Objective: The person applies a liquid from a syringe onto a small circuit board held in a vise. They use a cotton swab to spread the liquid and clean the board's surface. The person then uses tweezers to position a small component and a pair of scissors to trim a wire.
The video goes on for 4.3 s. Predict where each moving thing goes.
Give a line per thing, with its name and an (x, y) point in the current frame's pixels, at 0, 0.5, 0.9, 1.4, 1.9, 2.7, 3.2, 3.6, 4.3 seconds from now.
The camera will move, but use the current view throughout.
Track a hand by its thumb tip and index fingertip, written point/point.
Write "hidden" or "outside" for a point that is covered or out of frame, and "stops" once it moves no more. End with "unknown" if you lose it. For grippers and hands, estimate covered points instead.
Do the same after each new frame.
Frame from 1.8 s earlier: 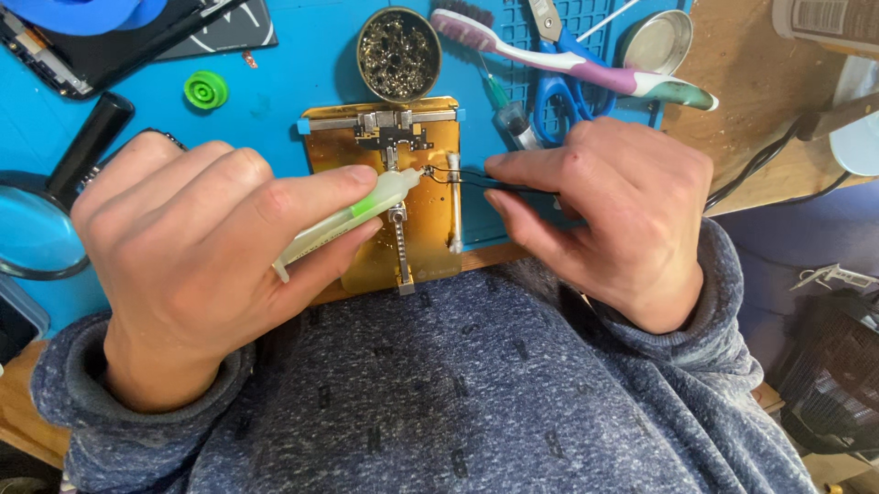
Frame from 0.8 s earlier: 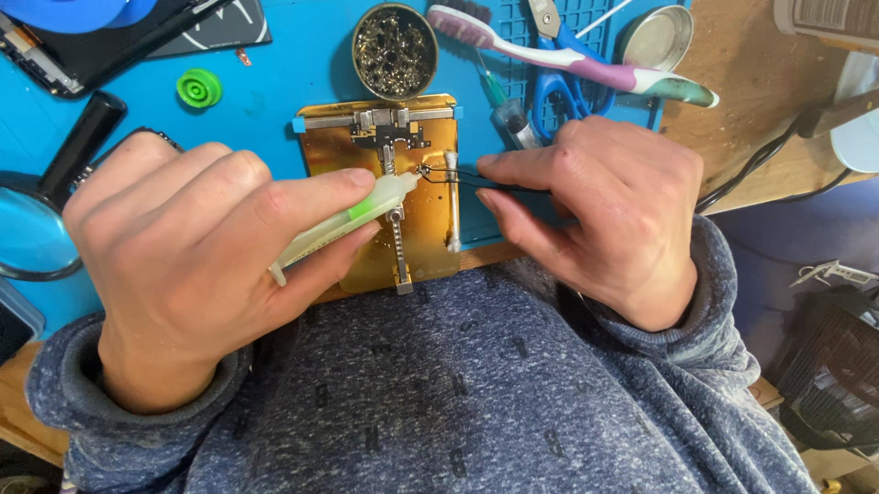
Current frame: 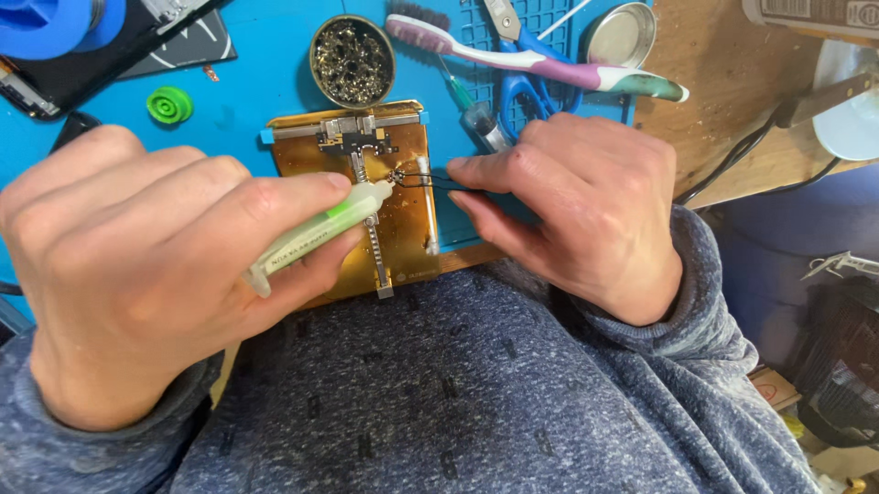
flux syringe with green label: (320, 229) (326, 219) (330, 219) (336, 219) (277, 223) (203, 190) (175, 144) stops
black curved tweezers: (460, 187) (455, 184) (453, 184) (450, 184) (452, 188) (470, 196) (502, 249) (488, 271) (449, 324)
small metal connector component: (397, 176) (408, 176) (410, 175) (406, 175) (410, 180) (400, 183) (404, 257) (401, 286) (369, 296)
left hand: (359, 209)/(317, 196) (373, 199)/(344, 181) (365, 180)/(335, 188) (377, 178)/(331, 187) (332, 214)/(318, 171) (218, 158)/(200, 138) (270, 279)/(207, 206) (427, 357)/(410, 275) (421, 361)/(419, 286)
right hand: (449, 191)/(465, 176) (450, 184)/(472, 176) (455, 188)/(475, 177) (460, 191)/(472, 174) (463, 192)/(472, 179) (455, 198)/(467, 186) (481, 259)/(492, 231) (491, 296)/(497, 250) (516, 352)/(440, 292)

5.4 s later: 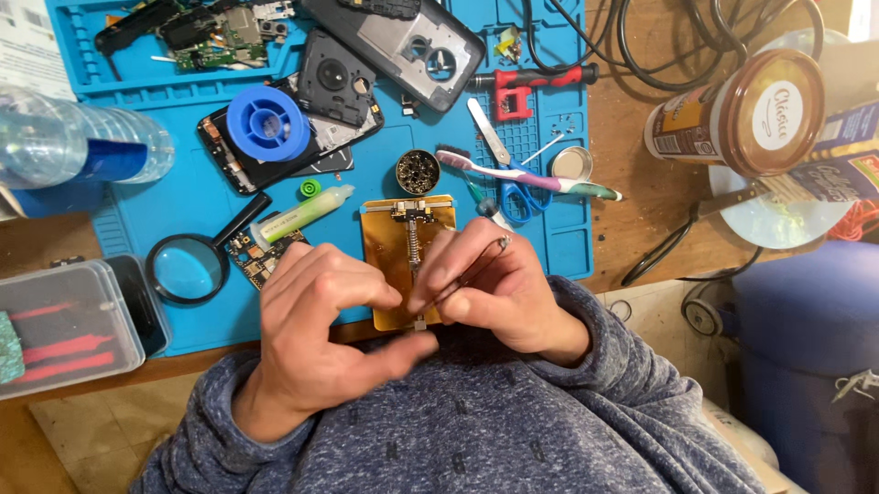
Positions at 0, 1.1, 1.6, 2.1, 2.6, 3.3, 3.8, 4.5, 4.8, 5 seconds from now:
black curved tweezers: (446, 290) (387, 299) (368, 274) (377, 275) stops
white cotton swab: (453, 252) (453, 252) (453, 252) (453, 252) (474, 256) (461, 241) (470, 231) (447, 242) (439, 241) (446, 239)
small metal connector component: (503, 243) (478, 274) (431, 248) (426, 246) (427, 243) stops
left hand: (440, 337)/(388, 300) (409, 306)/(403, 282) (397, 266)/(387, 258) (404, 264)/(398, 255) stops
right hand: (446, 302)/(442, 280) (431, 303)/(438, 276) (499, 250)/(494, 247) (435, 263)/(479, 262) (482, 270)/(494, 275) (475, 238)/(476, 240) (485, 230)/(488, 228) (460, 240)/(463, 238) (454, 242)/(459, 239) (459, 236)/(466, 236)

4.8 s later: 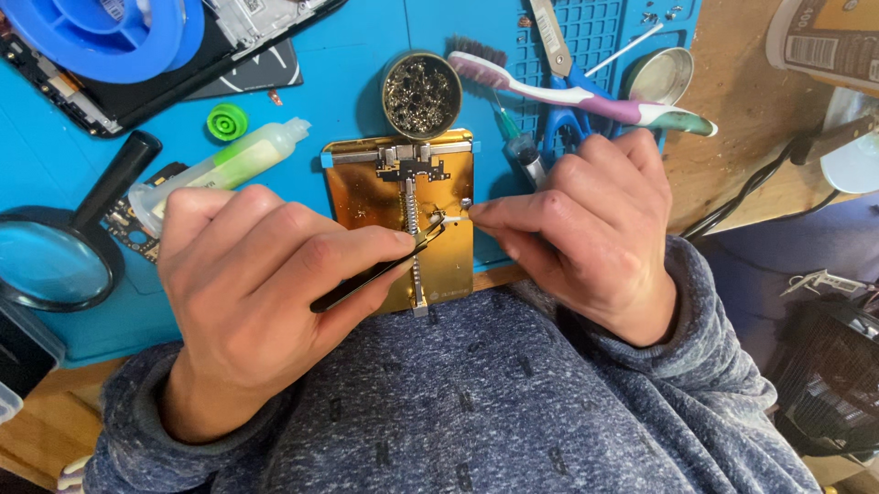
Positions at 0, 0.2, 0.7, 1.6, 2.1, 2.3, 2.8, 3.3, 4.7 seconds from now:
white cotton swab: (463, 218) (474, 215) (485, 215) (474, 215) (475, 214) (465, 221) (466, 219) (472, 214) (441, 217)
right hand: (484, 216)/(486, 203) (491, 206)/(499, 200) (504, 214)/(511, 202) (491, 207)/(506, 210) (497, 214)/(502, 204) (483, 212)/(487, 207) (480, 215)/(494, 205) (490, 203)/(499, 200) (467, 207)/(487, 221)

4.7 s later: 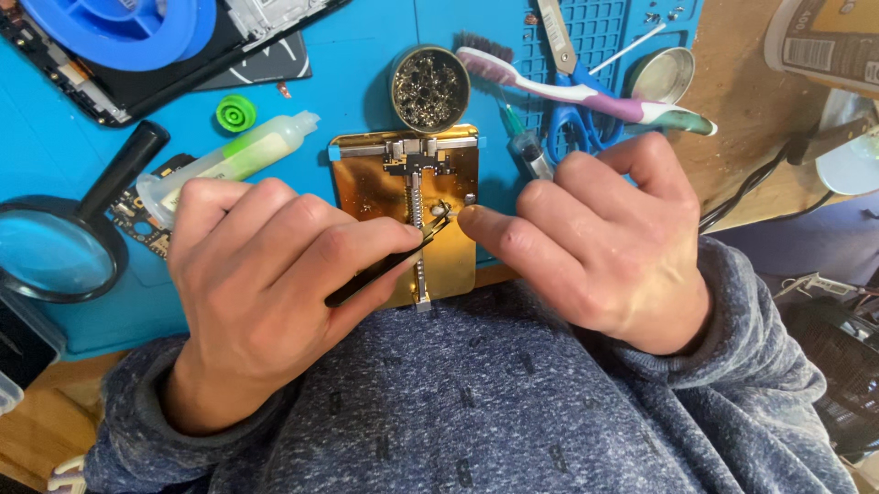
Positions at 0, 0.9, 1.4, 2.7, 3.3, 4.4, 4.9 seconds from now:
white cotton swab: (446, 210) (464, 213) (447, 212) (480, 212) stops
right hand: (473, 200)/(492, 215) (470, 197)/(520, 221) (461, 201)/(525, 240) (503, 208)/(501, 202) (503, 196)/(505, 199) (509, 198)/(504, 200) (501, 205)/(495, 202)

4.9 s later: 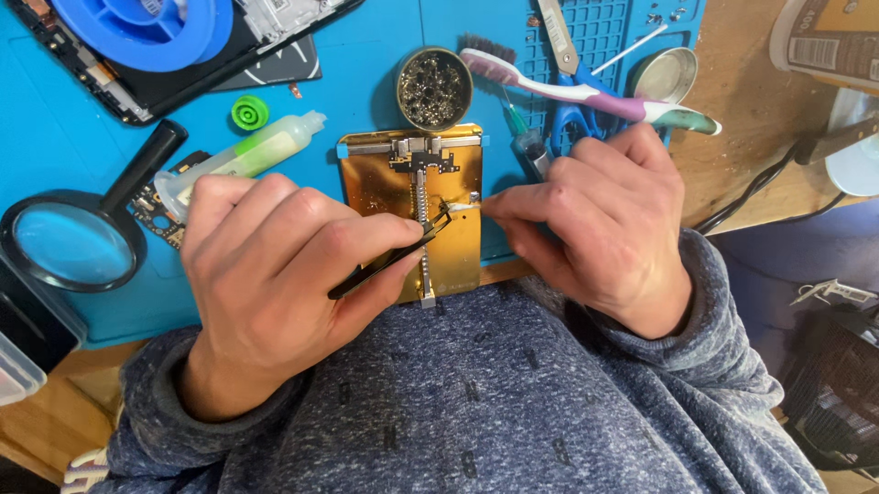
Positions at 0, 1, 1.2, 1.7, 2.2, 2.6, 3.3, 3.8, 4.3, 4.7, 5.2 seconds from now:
flux syringe with green label: (243, 158) (243, 158) (243, 158) (243, 158) (243, 158) (243, 158) (243, 158) (243, 158) (243, 158) (243, 158) (271, 149)
black curved tweezers: (389, 258) (387, 259) (385, 259) (357, 300) (291, 392) (314, 368) (526, 468) outside (690, 287) (649, 198) (642, 181)
white cotton swab: (475, 206) (484, 196) (498, 188) (522, 196) (556, 184) (530, 185) stops
left hand: (418, 252)/(406, 230) (418, 250)/(403, 232) (415, 247)/(401, 233) (387, 281)/(375, 256) (334, 329)/(278, 322) (342, 308)/(283, 336) (424, 356)/(437, 372) (322, 475)/(323, 378) (316, 347)/(316, 359) (269, 279)/(263, 270) (239, 173)/(277, 140)
right hand: (500, 199)/(495, 197) (504, 188)/(505, 186) (516, 186)/(518, 177) (532, 203)/(537, 188) (573, 176)/(599, 192) (493, 231)/(544, 203) (474, 409)/(415, 347) (649, 309)/(674, 260) (650, 207)/(665, 233) (608, 185)/(644, 195) (609, 186)/(642, 199)

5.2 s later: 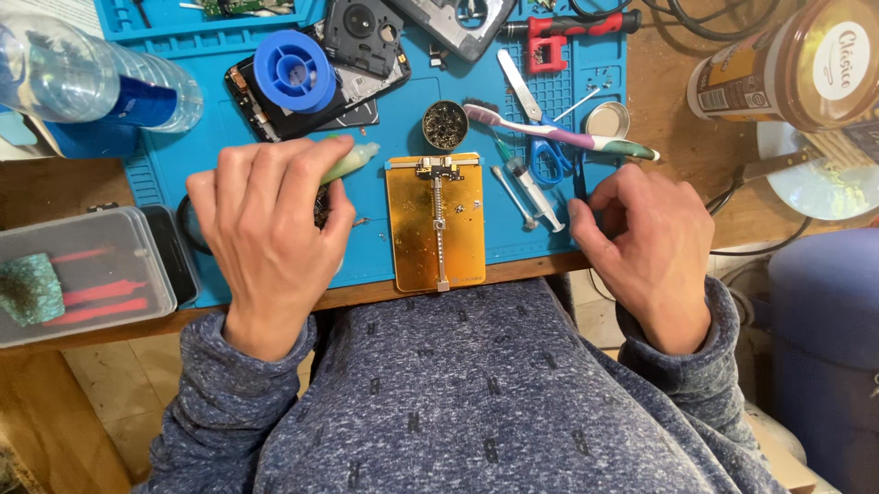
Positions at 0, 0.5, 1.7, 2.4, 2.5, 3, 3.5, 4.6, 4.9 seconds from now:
flux syringe with green label: (338, 166) (267, 176) (267, 158) (292, 155) (294, 153) (298, 158) (292, 162) (281, 189) (228, 212)
green syringe cap: (330, 143) (330, 143) (330, 143) (336, 150) (337, 151) (334, 154) (328, 152) (346, 158) (286, 187)
left hand: (319, 170)/(343, 145) (270, 179)/(262, 141) (303, 161)/(254, 135) (351, 153)/(284, 144) (357, 147)/(284, 145) (351, 129)/(293, 150) (328, 144)/(295, 152) (303, 186)/(252, 181) (232, 203)/(189, 226)
right hand: (577, 206)/(604, 214) (562, 196)/(583, 188) (521, 244)/(526, 239) (516, 242)/(520, 240) (516, 242)/(520, 240) (513, 241)/(517, 237) (514, 238)/(517, 238) (509, 232)/(518, 230) (510, 229)/(521, 229)

